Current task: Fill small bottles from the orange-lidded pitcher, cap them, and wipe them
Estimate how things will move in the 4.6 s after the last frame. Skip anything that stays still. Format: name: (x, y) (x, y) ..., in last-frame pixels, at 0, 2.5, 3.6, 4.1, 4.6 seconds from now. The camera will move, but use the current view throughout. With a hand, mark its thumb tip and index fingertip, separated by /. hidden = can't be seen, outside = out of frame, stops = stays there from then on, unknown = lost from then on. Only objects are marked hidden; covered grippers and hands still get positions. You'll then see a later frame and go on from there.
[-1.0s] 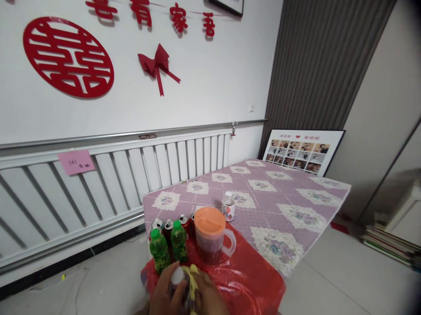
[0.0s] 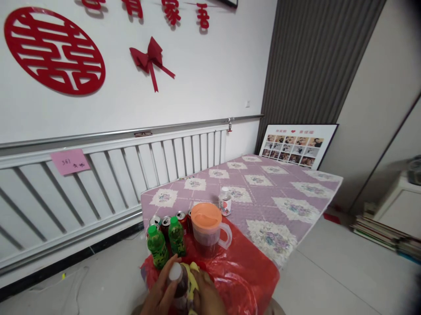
yellow cloth: (192, 284) (191, 295) (193, 299) (191, 295) (189, 294)
left hand: (175, 278)/(176, 258) (175, 290)/(176, 259) (177, 289)/(174, 264) (177, 288)/(171, 264) (175, 281)/(172, 251)
right hand: (198, 296)/(188, 268) outside/(182, 304) (200, 305)/(191, 287) (193, 296)/(186, 260) (195, 301)/(187, 263)

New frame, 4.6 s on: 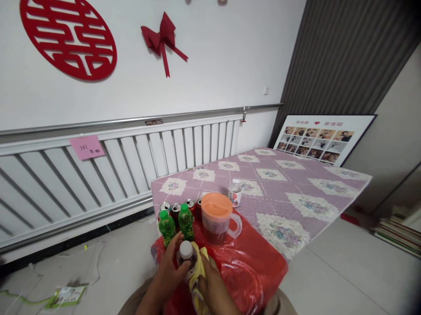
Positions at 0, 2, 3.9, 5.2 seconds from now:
yellow cloth: (198, 275) (197, 275) hidden (194, 258)
left hand: (185, 262)/(183, 236) (183, 259)/(187, 238) (181, 265)/(181, 236) (185, 264)/(181, 248)

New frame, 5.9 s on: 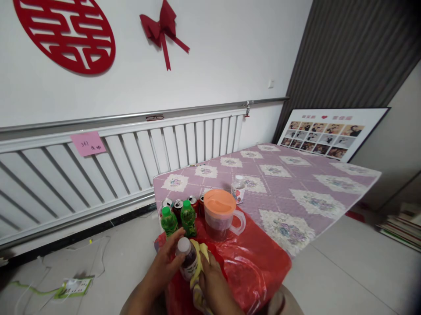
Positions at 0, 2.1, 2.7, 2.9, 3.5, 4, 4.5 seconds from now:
yellow cloth: (199, 270) (199, 269) (198, 254) (198, 255) (196, 248) (198, 267) (200, 260)
left hand: (182, 253)/(183, 231) (185, 255)/(186, 235) (187, 253)/(187, 240) (188, 252)/(186, 240) (188, 251)/(187, 240) (186, 257)/(187, 235) (186, 256)/(187, 239)
right hand: (203, 273)/(196, 247) (203, 274)/(196, 247) (202, 265)/(197, 243) (201, 262)/(194, 240) (198, 262)/(196, 239) (199, 271)/(195, 245) (204, 270)/(200, 246)

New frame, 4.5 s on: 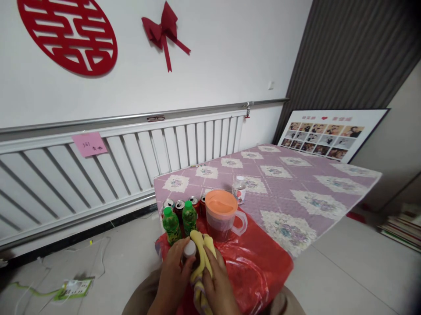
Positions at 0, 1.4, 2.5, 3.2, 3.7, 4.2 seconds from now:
yellow cloth: (202, 261) (203, 264) (203, 259) (205, 266) (205, 278) (201, 262)
left hand: (189, 256)/(189, 240) (189, 251)/(189, 237) (194, 265)/(192, 244) stops
right hand: (206, 271)/(202, 247) (207, 284)/(197, 258) (202, 265)/(202, 237) (206, 254)/(202, 240) (204, 262)/(200, 244) (204, 258)/(200, 240)

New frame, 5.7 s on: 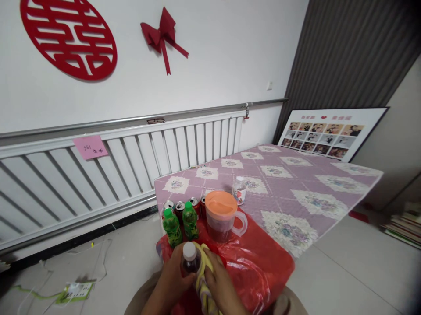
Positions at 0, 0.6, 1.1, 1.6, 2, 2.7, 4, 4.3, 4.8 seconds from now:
yellow cloth: (205, 277) (202, 278) (204, 274) (202, 266) (206, 264) (183, 248) (199, 255) (201, 259) (203, 263)
left hand: (191, 275)/(192, 245) (193, 269)/(185, 247) (193, 271)/(186, 246) (196, 267)/(185, 246) (195, 268)/(184, 246) (196, 269)/(182, 242) (192, 269)/(183, 246) (192, 269)/(183, 247) (186, 271)/(188, 242)
right hand: (208, 268)/(201, 246) (204, 269)/(197, 249) (207, 265)/(203, 247) (204, 262)/(197, 243) (210, 256)/(203, 238) (186, 250)/(178, 243) (200, 259)/(198, 242) stops

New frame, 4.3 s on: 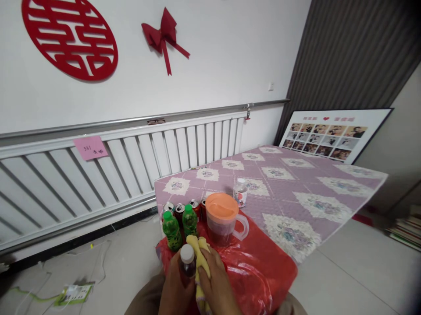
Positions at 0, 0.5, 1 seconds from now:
left hand: (191, 274)/(182, 251) (185, 277)/(187, 246) (190, 282)/(188, 250)
right hand: (201, 266)/(199, 247) (202, 266)/(199, 246) (206, 278)/(196, 259)

